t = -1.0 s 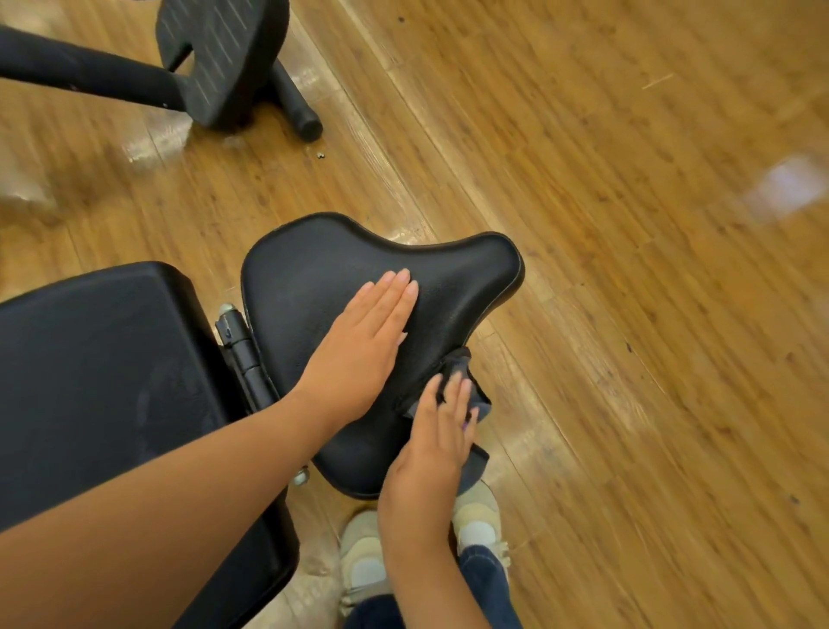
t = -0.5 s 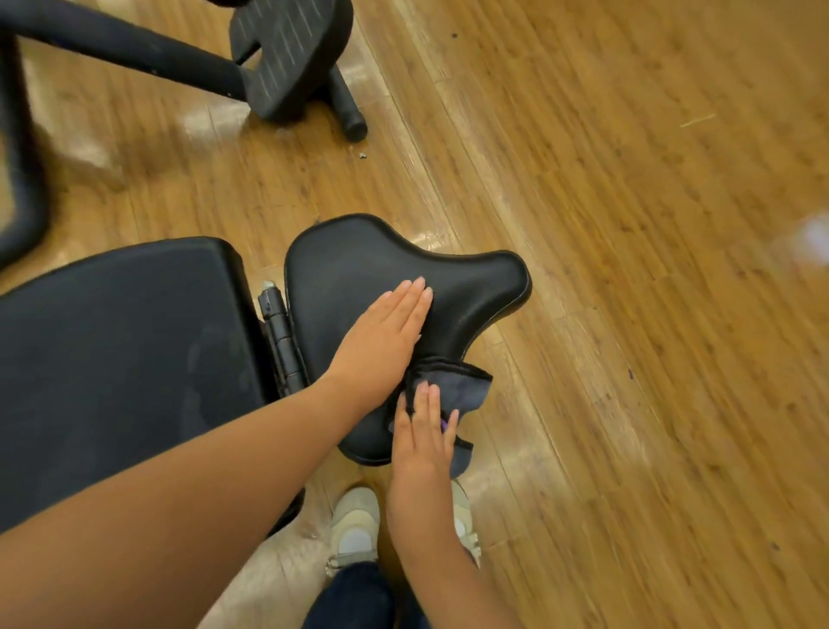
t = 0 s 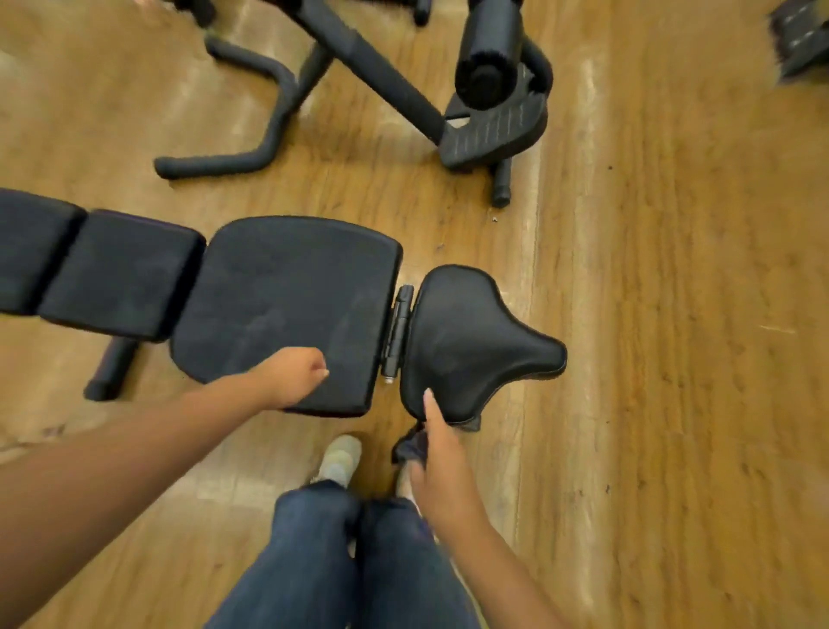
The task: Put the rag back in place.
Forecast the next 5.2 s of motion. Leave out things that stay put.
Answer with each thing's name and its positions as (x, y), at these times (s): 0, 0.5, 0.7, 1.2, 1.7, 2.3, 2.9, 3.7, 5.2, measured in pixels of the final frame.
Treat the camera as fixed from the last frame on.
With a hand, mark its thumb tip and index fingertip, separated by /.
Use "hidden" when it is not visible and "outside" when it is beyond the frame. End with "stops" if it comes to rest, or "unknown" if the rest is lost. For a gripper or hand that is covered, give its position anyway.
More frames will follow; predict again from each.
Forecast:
dark gray rag with black trim: (412, 446) (257, 428) (71, 501) outside outside outside outside outside outside
left hand: (327, 365)/(322, 369) outside outside outside outside outside outside outside outside
right hand: (413, 446)/(422, 391) (273, 417)/(273, 424) (56, 453)/(74, 460) outside outside outside outside outside (122, 3)/(117, 9)

